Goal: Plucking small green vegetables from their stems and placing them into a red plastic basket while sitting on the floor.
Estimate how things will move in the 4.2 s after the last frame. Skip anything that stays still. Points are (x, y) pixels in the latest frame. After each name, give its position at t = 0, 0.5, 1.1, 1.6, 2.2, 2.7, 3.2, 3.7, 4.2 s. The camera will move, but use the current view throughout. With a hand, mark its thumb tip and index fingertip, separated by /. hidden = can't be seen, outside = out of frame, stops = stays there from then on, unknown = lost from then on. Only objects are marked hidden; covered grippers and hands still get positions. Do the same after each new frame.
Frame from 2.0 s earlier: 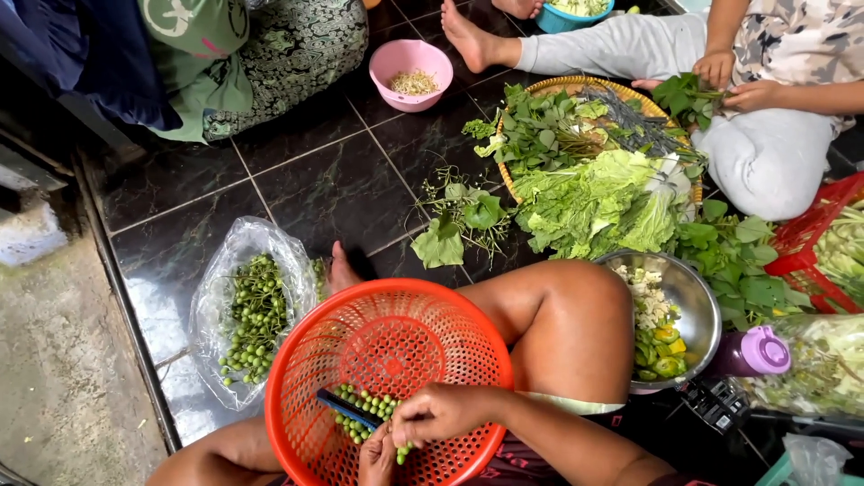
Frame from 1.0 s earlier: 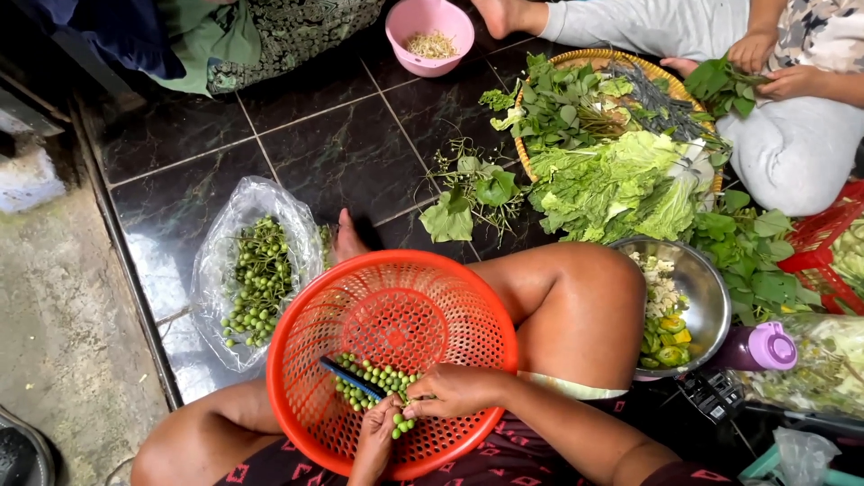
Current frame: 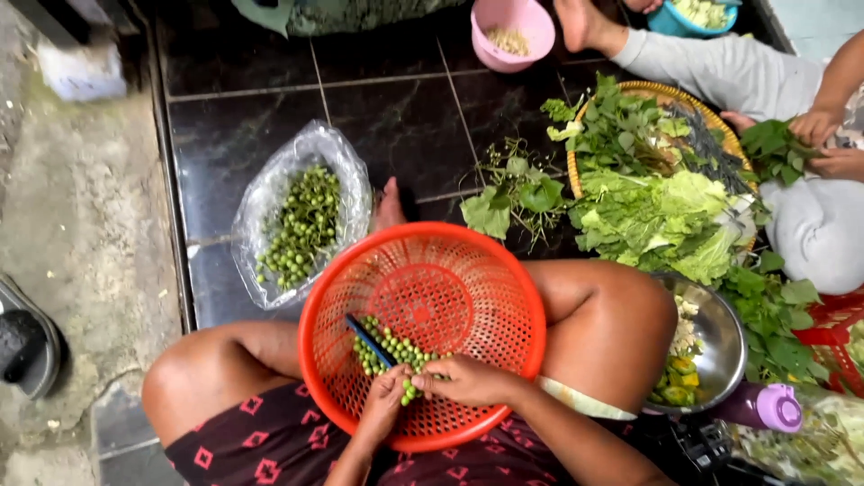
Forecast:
right hand: (414, 383)/(431, 397) (423, 392)/(428, 406) (408, 386)/(419, 386) (408, 380)/(420, 397) (409, 378)/(430, 386) (435, 380)/(437, 404) (408, 380)/(418, 392) (423, 387)/(426, 388) (434, 402)/(427, 411)

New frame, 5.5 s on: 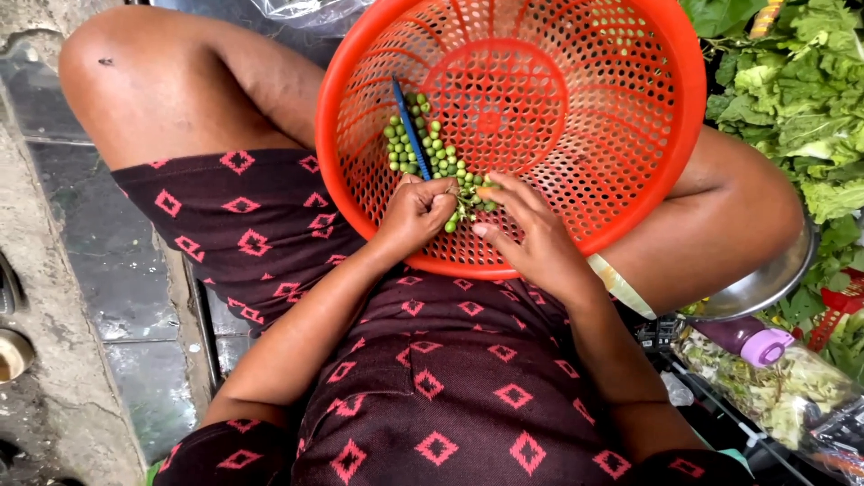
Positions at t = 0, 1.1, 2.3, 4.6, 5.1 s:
left hand: (454, 198)/(459, 210) (445, 194)/(451, 205) (448, 193)/(438, 217) (463, 207)/(476, 230) (466, 209)/(476, 233)
right hand: (481, 230)/(478, 193) (464, 223)/(453, 241) (490, 215)/(490, 171) unknown

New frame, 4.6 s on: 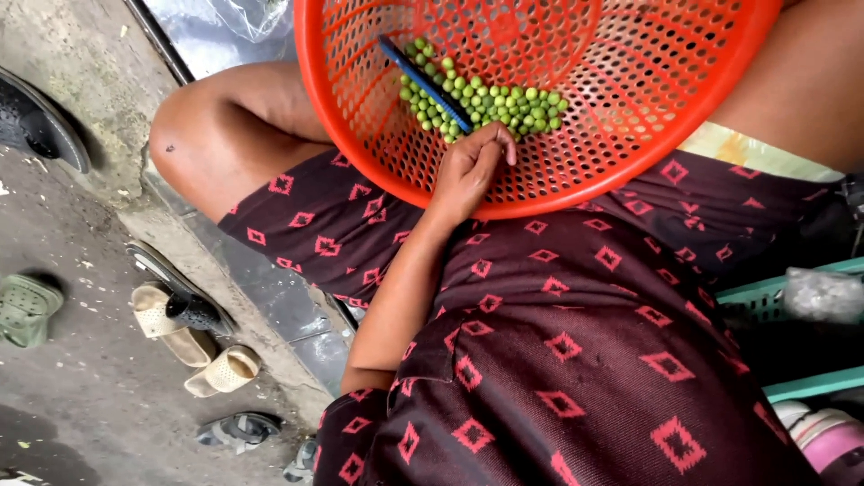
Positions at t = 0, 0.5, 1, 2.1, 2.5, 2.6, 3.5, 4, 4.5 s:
sprig of small green berries: hidden hidden hidden hidden hidden outside (454, 132) (465, 133) (469, 155)
left hand: (495, 139)/(518, 158) (499, 140)/(519, 161) (484, 143)/(500, 162) (459, 146)/(478, 163) (459, 148)/(478, 169) (457, 147)/(476, 171) (457, 132)/(476, 132) (456, 127)/(465, 143) (465, 138)/(464, 161)

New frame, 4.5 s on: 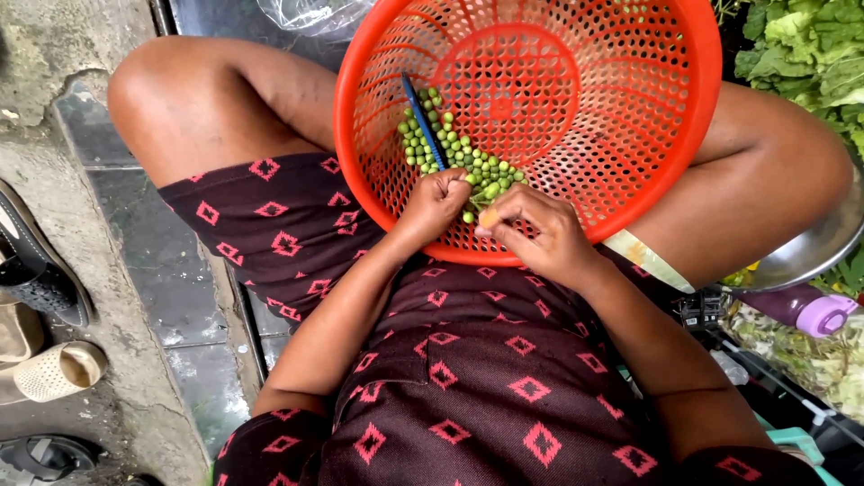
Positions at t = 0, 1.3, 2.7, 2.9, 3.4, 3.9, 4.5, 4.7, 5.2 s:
sprig of small green berries: (475, 201) (475, 194) (474, 202) (476, 205) (476, 204) (471, 203) (477, 206) (473, 199) (484, 218)
right hand: (484, 228)/(485, 224) (499, 188)/(487, 200) (485, 207)/(481, 225) (482, 234)/(473, 255) (491, 181)/(490, 209) (493, 218)/(491, 236) (471, 220)/(472, 230) (495, 211)/(480, 212) (479, 189)/(466, 204)

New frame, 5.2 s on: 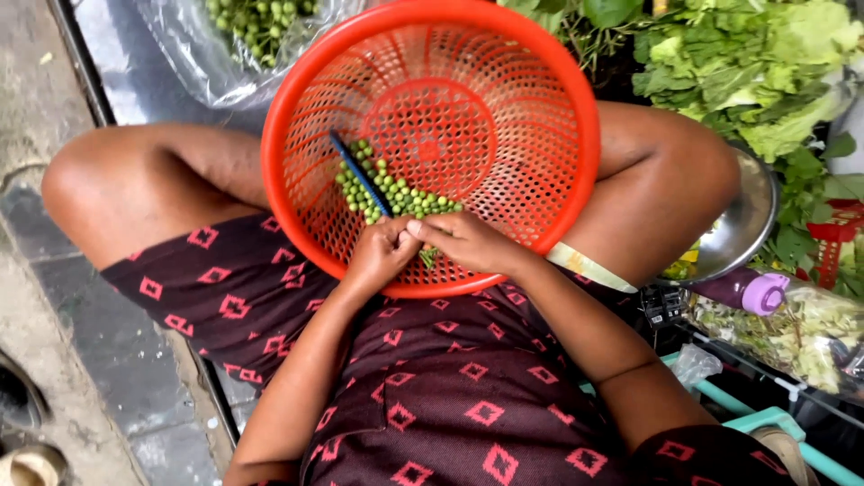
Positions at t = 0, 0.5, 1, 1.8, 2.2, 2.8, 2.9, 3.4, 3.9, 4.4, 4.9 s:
red plastic basket: (431, 147) (431, 147) (431, 147) (431, 147) (431, 147) (431, 147) (431, 147) (437, 186) (433, 172) (431, 197) (432, 198)
sprig of small green berries: (427, 251) (435, 259) (419, 234) (413, 226) (417, 229) (463, 211) (559, 132) hidden hidden hidden hidden
left hand: (416, 230)/(416, 241) (418, 241)/(421, 247) (405, 222)/(400, 244) (406, 214)/(426, 220) (403, 216)/(411, 224) (401, 218)/(419, 199) (405, 220)/(426, 204) (411, 223)/(436, 223) (416, 222)/(441, 223) (399, 223)/(423, 223) (394, 211)/(421, 210)
right hand: (414, 226)/(408, 241) (435, 238)/(443, 267) (451, 234)/(428, 202) (416, 247)/(404, 225) (417, 245)/(410, 236) (469, 205)/(471, 207) (569, 134)/(564, 135) (577, 85)/(587, 30) (564, 51)/(553, 17) (560, 106)/(555, 72) (544, 141)/(552, 112)

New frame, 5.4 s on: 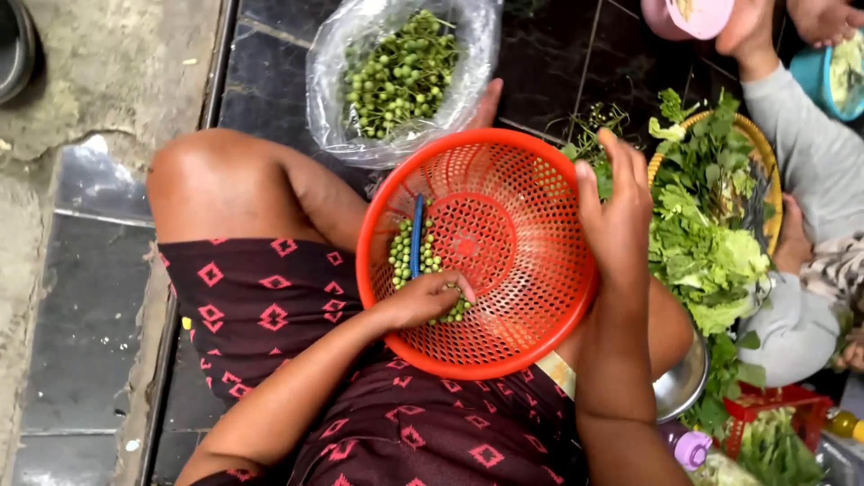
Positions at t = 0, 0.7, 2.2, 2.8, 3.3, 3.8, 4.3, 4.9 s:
sprig of small green berries: hidden hidden (377, 63) (489, 227) (437, 144) (390, 68) (479, 243) (470, 267)
left hand: (455, 289)/(476, 295) (446, 298)/(465, 310) (445, 289)/(458, 300) (443, 292)/(458, 299) (445, 291)/(456, 301) (442, 292)/(453, 302) (443, 287)/(454, 279) (443, 280)/(456, 265)
right hand: (577, 170)/(595, 137) (374, 118)/(361, 103) (396, 61)/(386, 55) (487, 195)/(478, 184) (456, 72)/(426, 45) (403, 66)/(384, 58) (491, 241)/(488, 212) (482, 275)/(483, 257)

